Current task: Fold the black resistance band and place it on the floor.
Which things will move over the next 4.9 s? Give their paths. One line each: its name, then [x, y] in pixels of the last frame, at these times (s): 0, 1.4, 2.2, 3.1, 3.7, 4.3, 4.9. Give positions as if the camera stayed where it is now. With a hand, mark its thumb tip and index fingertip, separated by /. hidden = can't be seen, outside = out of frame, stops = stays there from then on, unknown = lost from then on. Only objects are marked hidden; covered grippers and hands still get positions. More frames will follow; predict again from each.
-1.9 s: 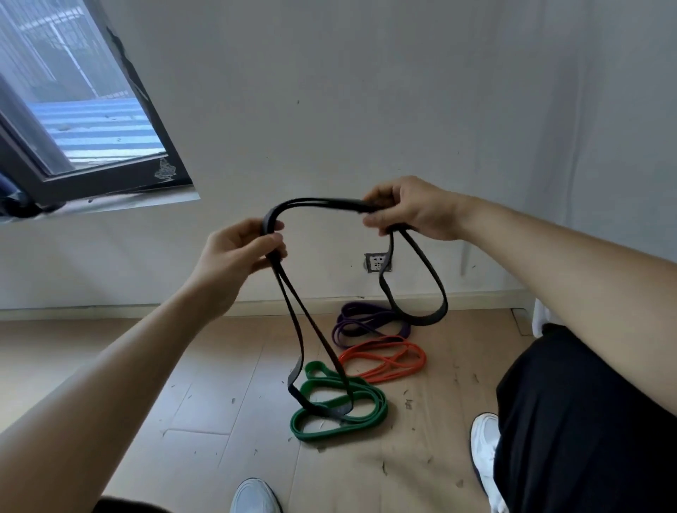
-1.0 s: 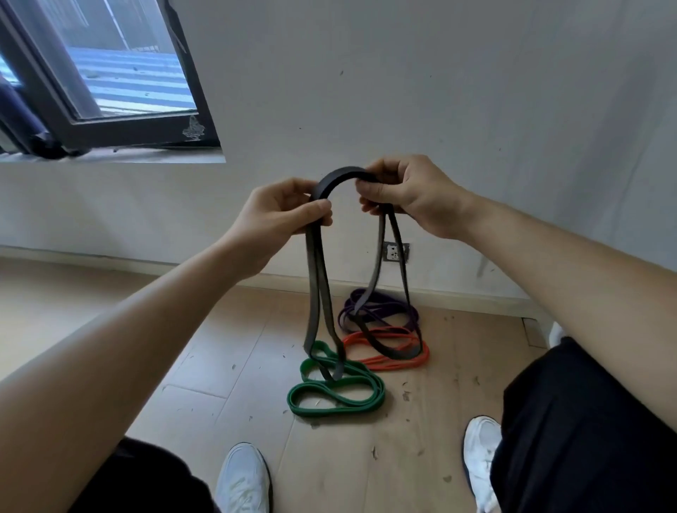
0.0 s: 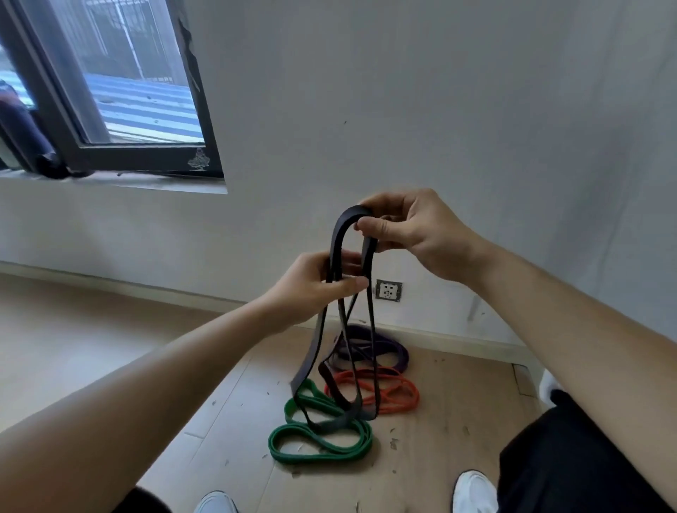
black resistance band: [341, 249] [395, 265] [405, 279] [371, 276] [359, 282] [368, 259] [367, 299]
left hand: [365, 281]/[366, 262] [370, 301]/[400, 276] [413, 291]/[422, 278] [362, 285]/[373, 282] [365, 300]/[361, 291] [365, 290]/[374, 284] [368, 284]/[370, 286]
right hand: [362, 223]/[353, 216] [415, 182]/[404, 180] [462, 155]/[449, 157] [464, 305]/[446, 296] [373, 284]/[380, 288] [406, 243]/[399, 247] [379, 273]/[374, 279]

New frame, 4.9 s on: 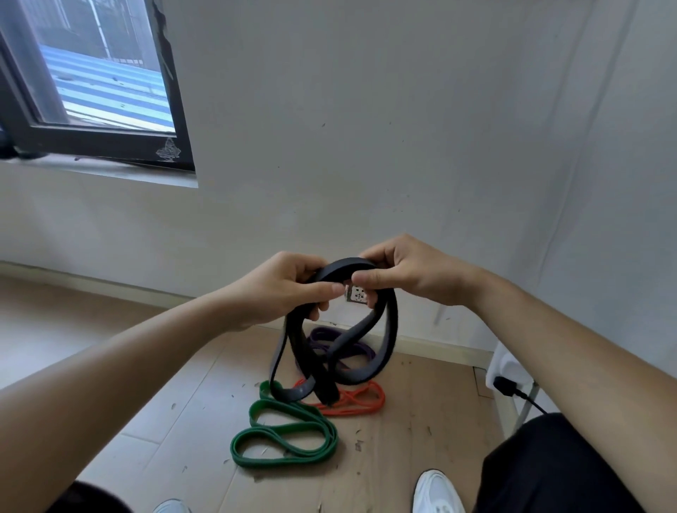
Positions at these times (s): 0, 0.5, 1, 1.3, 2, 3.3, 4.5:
black resistance band: [338, 301] [331, 287] [336, 304] [331, 295] [330, 314] [302, 479] [315, 466]
left hand: [340, 286]/[342, 289] [318, 281]/[328, 273] [315, 311]/[324, 299] [328, 299]/[334, 275] [344, 285]/[346, 281] [286, 501]/[290, 482] [312, 444]/[311, 434]
right hand: [352, 276]/[346, 282] [352, 277]/[351, 278] [352, 296]/[353, 294] [355, 274]/[349, 266] [350, 287]/[341, 266] [344, 470]/[342, 457] [365, 444]/[364, 438]

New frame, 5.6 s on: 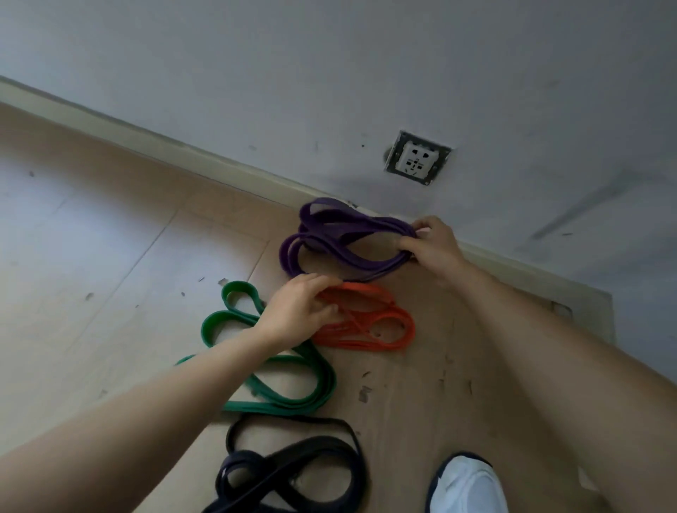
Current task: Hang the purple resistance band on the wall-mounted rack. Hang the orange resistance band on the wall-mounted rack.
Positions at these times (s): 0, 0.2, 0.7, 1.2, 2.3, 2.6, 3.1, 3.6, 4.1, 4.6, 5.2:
purple resistance band: [347, 239] [345, 205] [349, 73] hidden hidden hidden hidden hidden hidden hidden hidden
orange resistance band: [362, 316] [362, 316] [362, 316] [362, 316] [362, 316] [362, 316] [362, 316] [362, 316] [362, 316] [339, 308] [368, 299]
left hand: [335, 306]/[342, 280] [316, 258]/[323, 233] [391, 44]/outside unknown
right hand: [395, 246]/[409, 233] [375, 188]/[397, 166] outside unknown

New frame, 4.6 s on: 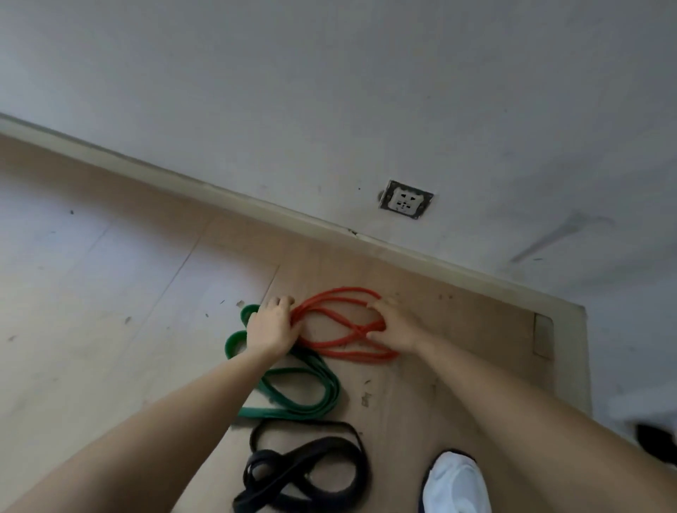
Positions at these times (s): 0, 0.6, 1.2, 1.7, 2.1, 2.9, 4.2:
orange resistance band: [343, 325] [367, 321] [366, 197] hidden hidden hidden hidden
left hand: [302, 320]/[295, 306] [337, 310]/[332, 298] [330, 249]/[326, 238] unknown
right hand: [366, 338]/[368, 311] [351, 315]/[346, 269] [397, 192]/[412, 191] unknown

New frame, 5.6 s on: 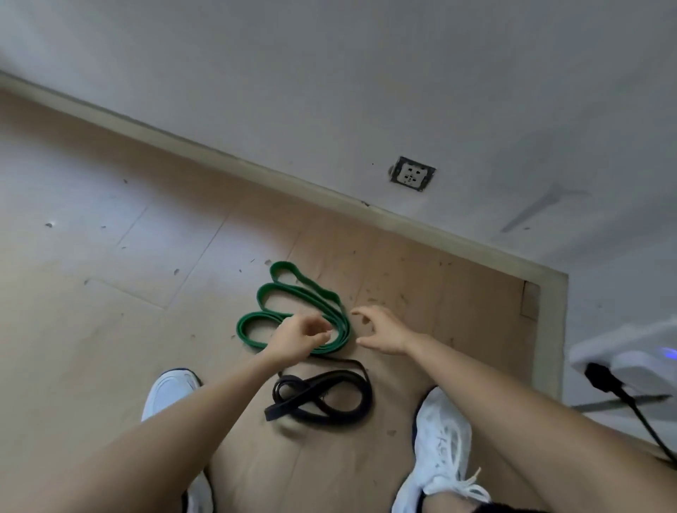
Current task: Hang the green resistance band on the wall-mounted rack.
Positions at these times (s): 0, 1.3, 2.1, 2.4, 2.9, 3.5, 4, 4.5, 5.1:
green resistance band: [293, 308] [302, 237] outside hidden hidden hidden hidden hidden hidden
left hand: [328, 337]/[330, 333] [278, 246]/[270, 211] unknown
right hand: [356, 343]/[353, 313] [313, 232]/[298, 211] unknown

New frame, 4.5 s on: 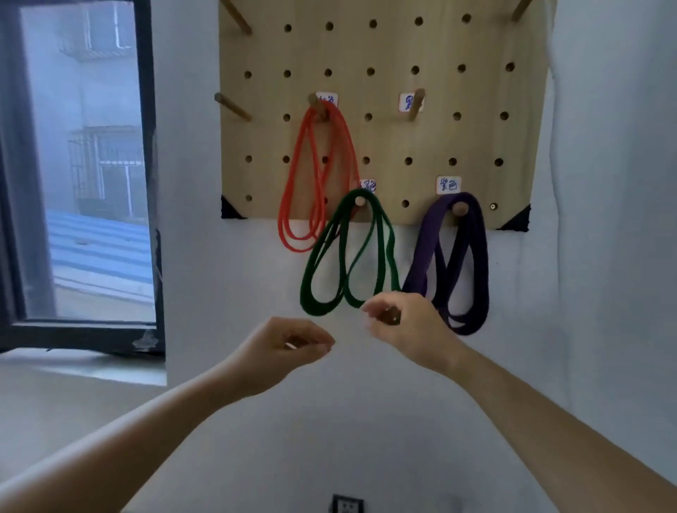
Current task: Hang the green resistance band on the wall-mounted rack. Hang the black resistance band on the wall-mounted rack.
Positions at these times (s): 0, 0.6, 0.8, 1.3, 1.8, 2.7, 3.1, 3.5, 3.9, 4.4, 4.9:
black resistance band: outside outside outside outside outside outside outside [313, 442] [385, 224] [441, 118] [424, 124]
left hand: [322, 350]/[332, 343] outside outside outside outside outside outside [288, 454]/[291, 460] [344, 241]/[345, 257] [408, 96]/[413, 105] [398, 89]/[404, 100]
right hand: [367, 325]/[361, 310] outside outside outside outside outside outside [346, 435]/[341, 421] [417, 223]/[403, 220] [475, 79]/[461, 87] [452, 89]/[449, 84]

